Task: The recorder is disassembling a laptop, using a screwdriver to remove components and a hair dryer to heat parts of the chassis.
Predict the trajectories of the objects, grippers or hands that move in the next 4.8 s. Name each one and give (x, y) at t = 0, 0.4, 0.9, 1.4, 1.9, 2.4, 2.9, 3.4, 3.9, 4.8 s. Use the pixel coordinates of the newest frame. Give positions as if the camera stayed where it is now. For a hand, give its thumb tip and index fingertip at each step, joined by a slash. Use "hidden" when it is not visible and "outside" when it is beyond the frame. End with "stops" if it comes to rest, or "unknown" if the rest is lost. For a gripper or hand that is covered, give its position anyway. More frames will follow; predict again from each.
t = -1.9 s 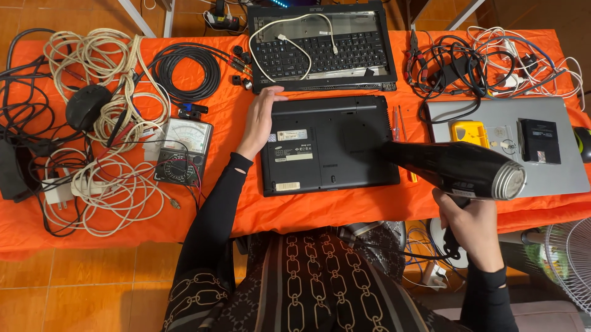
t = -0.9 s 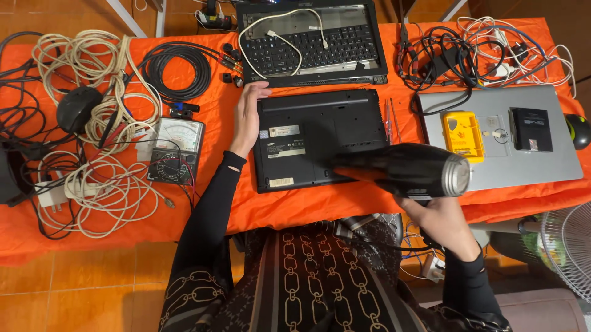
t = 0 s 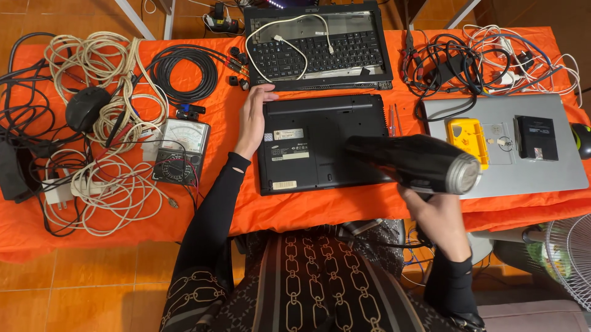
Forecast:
black hair dryer: (420, 163) (388, 167) (372, 168) (395, 167) (335, 164) (324, 117) (367, 94) (421, 104) (400, 104) (428, 116)
left hand: (258, 89)/(274, 89) (254, 88)/(272, 87) (251, 88)/(270, 86) (251, 88)/(270, 87) (239, 86)/(261, 81) (229, 87)/(252, 77) (232, 88)/(256, 80) (238, 88)/(260, 82) stops
right hand: (402, 189)/(404, 179) (382, 196)/(382, 176) (369, 196)/(368, 172) (389, 195)/(390, 172) (337, 191)/(334, 174) (323, 149)/(331, 158) (353, 126)/(356, 130) (400, 130)/(399, 146) (382, 132)/(382, 130) (407, 142)/(407, 161)

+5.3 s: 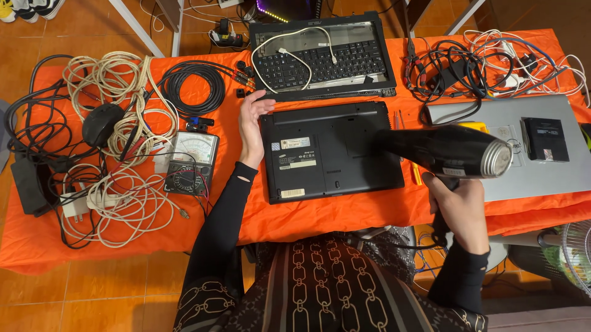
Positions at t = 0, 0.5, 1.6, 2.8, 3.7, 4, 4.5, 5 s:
black hair dryer: (448, 151) (438, 172) (331, 157) (213, 50) (205, 72) (217, 73) stops
left hand: (246, 100)/(266, 93) (246, 99)/(265, 92) (230, 92)/(254, 86) (177, 98)/(186, 82) (234, 103)/(229, 85) (274, 106)/(267, 87) (301, 136)/(309, 127) (294, 128)/(291, 119)
right hand: (427, 176)/(432, 194) (422, 199)/(425, 195) (331, 185)/(327, 169) (215, 73)/(218, 83) (255, 102)/(243, 94) (357, 86)/(346, 100) (378, 99)/(367, 106) (382, 99)/(369, 107)

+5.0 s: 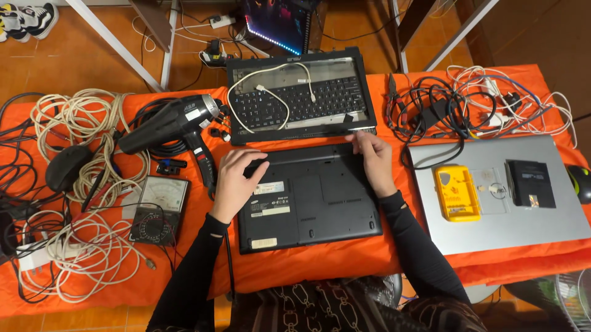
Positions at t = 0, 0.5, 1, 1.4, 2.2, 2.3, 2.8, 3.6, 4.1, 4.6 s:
left hand: (267, 165)/(263, 156) (265, 160)/(262, 149) (251, 152)/(247, 143) (256, 154)/(255, 148) stops
right hand: (360, 134)/(348, 140) (347, 140)/(339, 144) (344, 143)/(338, 146) (340, 147)/(336, 148) (340, 148)/(336, 149) (340, 149)/(335, 149) (340, 149)/(335, 149) (340, 148)/(336, 148) (342, 148)/(339, 147) (342, 152)/(341, 151)

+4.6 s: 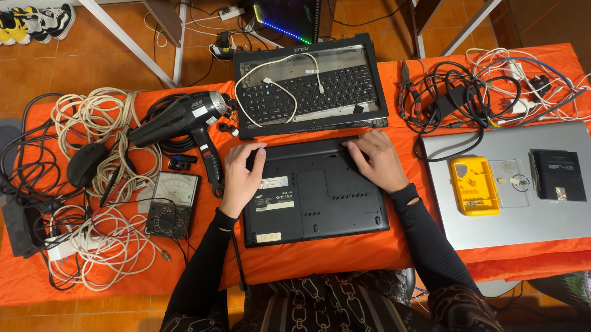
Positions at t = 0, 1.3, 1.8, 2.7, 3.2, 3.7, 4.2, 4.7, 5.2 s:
small red translucent screwdriver: hidden hidden hidden (386, 176) (386, 176) (384, 180) (382, 184) (390, 184) (393, 199)
left hand: (263, 151)/(264, 146) (264, 152)/(264, 147) (264, 152)/(264, 147) (278, 163)/(271, 146) (353, 228)/(351, 188) (363, 247)/(362, 225) (362, 257)/(365, 238) (377, 281)/(369, 232) (371, 268)/(372, 230)
right hand: (350, 146)/(349, 144) (349, 148)/(348, 146) (351, 145)/(350, 144) (414, 155)/(414, 151) (413, 196)/(421, 190) (389, 183)/(401, 174) (388, 193)/(390, 184) (398, 198)/(401, 195) (403, 208)/(408, 201)

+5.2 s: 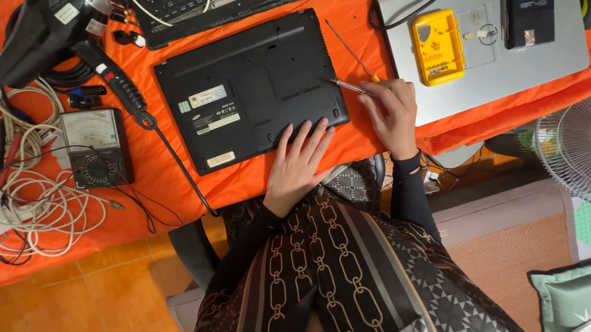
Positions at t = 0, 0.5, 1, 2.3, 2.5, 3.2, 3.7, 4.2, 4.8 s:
small red translucent screwdriver: (350, 87) (359, 99) (359, 104) (363, 107) (363, 110) (364, 110) (364, 117) stops
left hand: (336, 168)/(331, 128) (346, 164)/(332, 121) (344, 166)/(340, 126) (344, 173)/(343, 130) (352, 173)/(342, 130) (350, 171)/(346, 132) (352, 178)/(348, 140) (343, 177)/(338, 137) (342, 175)/(339, 138)
right hand: (363, 96)/(367, 85) (371, 104)/(371, 95) (372, 106)/(370, 99) (377, 108)/(375, 100) (376, 111)/(375, 103) (374, 113)/(372, 105) (375, 118)/(371, 111) stops

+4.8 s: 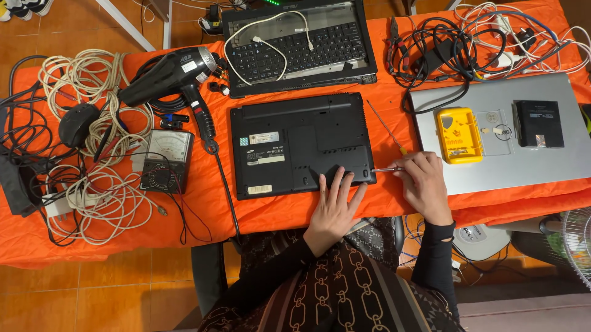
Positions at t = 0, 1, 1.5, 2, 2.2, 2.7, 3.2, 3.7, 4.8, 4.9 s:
small red translucent screwdriver: (389, 170) (389, 171) (387, 170) (388, 170) (388, 169) (387, 163) (398, 146) (382, 133) (386, 130) (386, 130)
left hand: (362, 220)/(364, 183) (363, 219)/(370, 180) (365, 220)/(369, 181) (356, 185)/(352, 176) stops
right hand: (399, 173)/(395, 164) (398, 171)/(395, 165) (394, 172)/(394, 164) (393, 172)/(394, 165) (394, 171)/(394, 164) (393, 168)/(393, 161) (407, 156)/(409, 151) (385, 146)/(392, 137) (363, 157)/(371, 161) (364, 156)/(371, 161)

